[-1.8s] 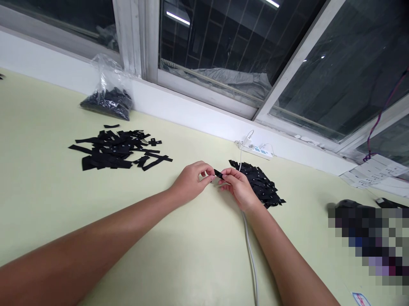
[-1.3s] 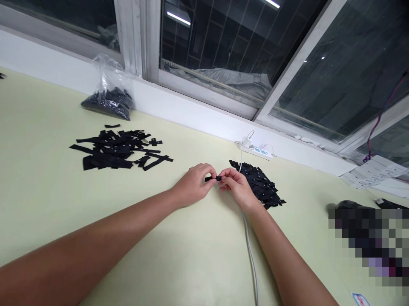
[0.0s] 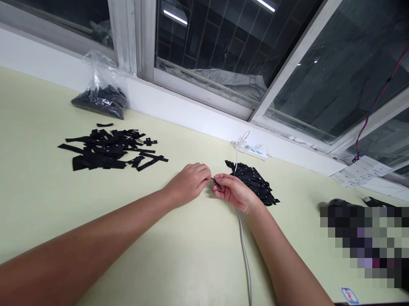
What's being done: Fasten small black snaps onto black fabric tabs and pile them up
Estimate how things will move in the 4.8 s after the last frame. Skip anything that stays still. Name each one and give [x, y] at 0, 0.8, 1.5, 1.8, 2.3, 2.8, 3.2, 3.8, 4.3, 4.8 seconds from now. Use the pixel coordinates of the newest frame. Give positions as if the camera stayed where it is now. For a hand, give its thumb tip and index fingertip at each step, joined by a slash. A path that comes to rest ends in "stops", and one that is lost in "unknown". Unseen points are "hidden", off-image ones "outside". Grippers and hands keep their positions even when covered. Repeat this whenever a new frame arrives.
black fabric tab: [216, 183] [210, 179] [204, 177] [204, 178] [205, 178] [205, 178] [204, 177] [206, 177] [205, 176] [203, 176]
right hand: [216, 180]/[216, 179] [214, 179]/[217, 171] [212, 181]/[214, 175] [212, 181]/[214, 176] [211, 181]/[213, 177] [211, 181]/[209, 178] [212, 181]/[209, 180] [212, 180]/[210, 180] stops

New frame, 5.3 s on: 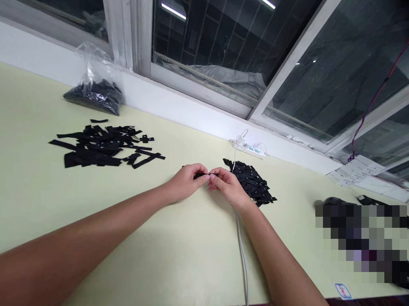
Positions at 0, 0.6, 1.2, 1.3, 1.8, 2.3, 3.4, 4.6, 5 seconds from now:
black fabric tab: [201, 174] [201, 174] [200, 164] [199, 163] [207, 169] [201, 168] [204, 161] [206, 171] [209, 173]
left hand: [210, 177]/[208, 179] [211, 176]/[211, 176] [203, 166]/[202, 167] [201, 164]/[200, 165] [206, 170]/[204, 171] [202, 167]/[200, 169] [202, 165]/[200, 167] [210, 169]/[206, 168] [211, 174]/[208, 173]
right hand: [210, 175]/[209, 177] [209, 176]/[209, 178] [205, 185]/[203, 181] [202, 190]/[199, 187] [208, 180]/[207, 179] [206, 182]/[204, 183] [208, 184]/[207, 186] [215, 169]/[213, 171] [212, 172]/[212, 175]

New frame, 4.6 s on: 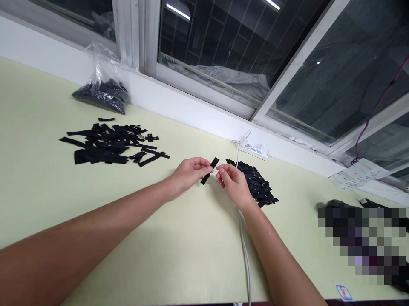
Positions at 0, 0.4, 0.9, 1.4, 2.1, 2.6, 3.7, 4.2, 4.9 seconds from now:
right hand: [219, 168]/[216, 171] [217, 171]/[216, 174] [213, 174]/[215, 179] [219, 171]/[220, 176] [218, 172]/[220, 178] [214, 173]/[216, 179] [217, 175]/[218, 173] [215, 175]/[215, 177] [213, 174]/[212, 178]

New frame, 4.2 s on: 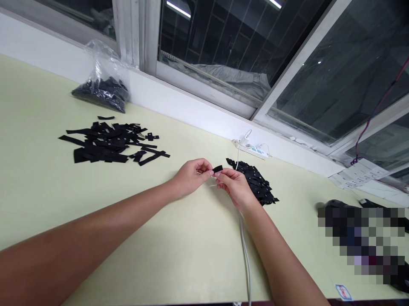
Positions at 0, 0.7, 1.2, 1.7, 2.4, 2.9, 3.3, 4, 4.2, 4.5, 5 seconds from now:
black fabric tab: [217, 169] [217, 170] [216, 171] [219, 169] [255, 169] [262, 172] hidden hidden hidden hidden hidden
black fabric tab: hidden hidden hidden hidden hidden hidden hidden [190, 170] [190, 170] [189, 170] [211, 179]
left hand: [214, 173]/[213, 173] [215, 174]/[211, 174] [216, 174]/[211, 176] [215, 174]/[212, 173] [214, 172]/[211, 172] [214, 168]/[191, 171] [201, 170]/[206, 169] [186, 163]/[185, 163] [176, 150]/[174, 151] [192, 166]/[191, 164] [209, 173]/[213, 176]
right hand: [215, 175]/[215, 176] [213, 174]/[213, 177] [213, 174]/[213, 179] [217, 170]/[219, 175] [256, 170]/[255, 173] [260, 174]/[261, 176] [269, 169]/[270, 164] [245, 177]/[245, 176] [239, 178]/[236, 177] [232, 179]/[225, 179] [217, 173]/[213, 169]

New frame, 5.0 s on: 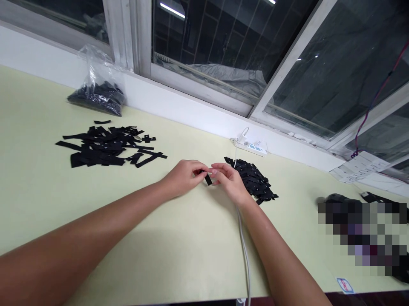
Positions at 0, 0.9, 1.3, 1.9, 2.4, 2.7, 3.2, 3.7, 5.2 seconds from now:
left hand: [205, 173]/[210, 175] [209, 174]/[211, 169] [210, 174]/[212, 170] [204, 176]/[209, 178] [202, 179]/[206, 181] [201, 175]/[205, 178] [201, 169]/[203, 169] [206, 171]/[208, 172] [213, 177]/[211, 177]
right hand: [213, 172]/[210, 169] [213, 172]/[210, 173] [210, 176]/[207, 177] [207, 177]/[205, 180] [207, 179]/[203, 180] [206, 179]/[203, 181] [212, 175]/[211, 175] [212, 175]/[211, 174] [213, 176]/[212, 178]

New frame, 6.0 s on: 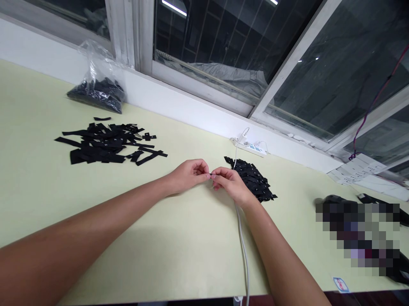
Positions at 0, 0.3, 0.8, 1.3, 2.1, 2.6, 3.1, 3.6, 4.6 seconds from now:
black fabric tab: [211, 174] [210, 174] [209, 175] [208, 174] [210, 168] [200, 160] [205, 165] [204, 167] [210, 177]
left hand: [211, 177]/[208, 176] [211, 176]/[210, 175] [208, 175]/[207, 179] [208, 175]/[207, 178] [206, 168]/[205, 170] [201, 161]/[200, 164] [203, 166]/[203, 171] [202, 168]/[206, 170] [206, 176]/[208, 179]

